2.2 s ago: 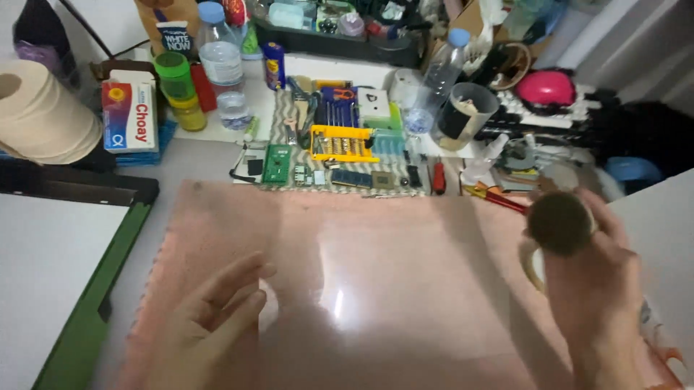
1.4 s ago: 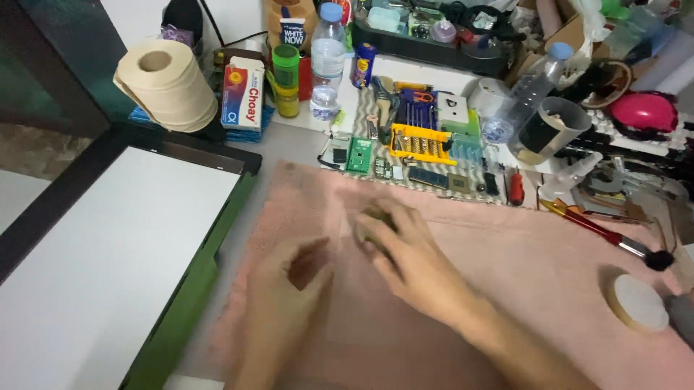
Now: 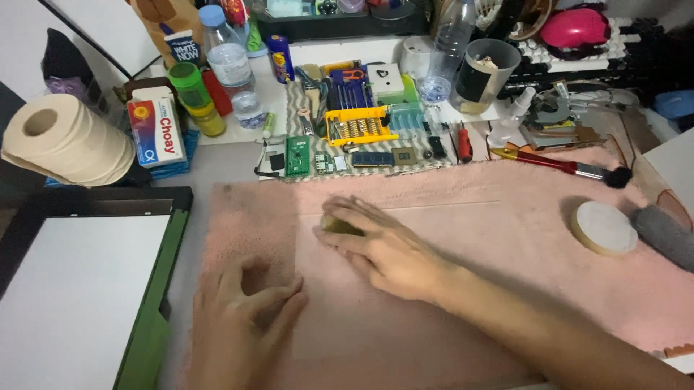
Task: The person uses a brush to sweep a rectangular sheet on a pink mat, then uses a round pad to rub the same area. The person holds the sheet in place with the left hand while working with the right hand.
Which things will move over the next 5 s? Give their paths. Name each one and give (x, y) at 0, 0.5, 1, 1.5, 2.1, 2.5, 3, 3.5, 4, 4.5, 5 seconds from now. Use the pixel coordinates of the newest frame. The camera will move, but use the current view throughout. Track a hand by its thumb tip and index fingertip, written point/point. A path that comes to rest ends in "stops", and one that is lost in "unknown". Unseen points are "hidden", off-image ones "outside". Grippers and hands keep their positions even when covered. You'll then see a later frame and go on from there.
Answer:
round olive-brown sponge pad: (340, 224) (474, 211) (475, 208) (312, 261) (490, 230) (471, 233) (473, 224) (318, 282) (323, 283) (427, 268) (512, 250)
left hand: (301, 296)/(298, 287) (299, 299)/(291, 289) (308, 337)/(301, 281) (329, 344)/(280, 245) (328, 342)/(314, 279) (328, 341)/(305, 263) (330, 336)/(306, 267) (332, 336)/(305, 258) (328, 336)/(305, 236) (325, 339)/(314, 254) (312, 319)/(316, 253)
right hand: (342, 254)/(314, 235) (476, 238)/(449, 215) (478, 229)/(459, 192) (314, 298)/(285, 274) (489, 254)/(463, 219) (463, 260)/(446, 209) (460, 244)/(453, 204) (304, 318)/(294, 295) (312, 319)/(298, 290) (414, 297)/(399, 269) (512, 274)/(503, 240)

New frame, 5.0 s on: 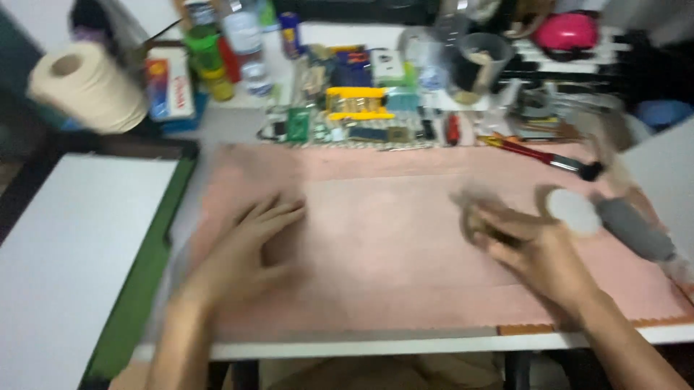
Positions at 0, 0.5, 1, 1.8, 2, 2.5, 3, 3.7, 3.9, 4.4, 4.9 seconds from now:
round olive-brown sponge pad: (483, 224) (304, 274) (473, 262) (326, 197) (311, 202) (309, 244) (320, 291) (332, 198) (332, 198) (346, 276) (364, 200)
left hand: (296, 270)/(305, 212) (303, 242)/(305, 216) (302, 250)/(302, 216) (303, 267)/(281, 243) (303, 273)/(288, 229) (308, 268)/(309, 201) (297, 240)/(310, 221) (314, 251)/(315, 210) (308, 247)/(314, 224) (306, 242)/(311, 207) (317, 250)/(322, 214)
right hand: (480, 245)/(475, 215) (292, 306)/(281, 288) (466, 294)/(455, 258) (312, 210)/(309, 184) (292, 214)/(280, 196) (304, 273)/(292, 245) (318, 332)/(302, 302) (310, 205)/(308, 189) (314, 204)/(310, 189) (333, 312)/(319, 277) (349, 211)/(340, 186)

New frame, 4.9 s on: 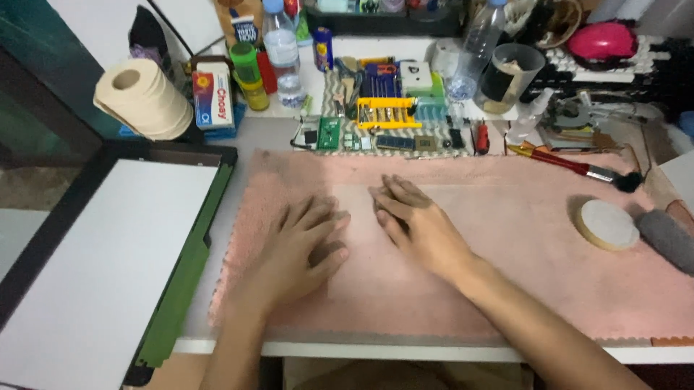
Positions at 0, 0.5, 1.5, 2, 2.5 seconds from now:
round olive-brown sponge pad: (391, 206) (414, 260) (455, 205) (461, 283) (472, 215)
left hand: (345, 253)/(349, 219) (348, 251)/(347, 224) (426, 303)/(425, 284) (424, 301)/(424, 285) (451, 298)/(455, 280)
right hand: (377, 216)/(368, 192) (410, 288)/(395, 251) (438, 213)/(436, 189) (454, 313)/(443, 280) (457, 222)/(453, 197)

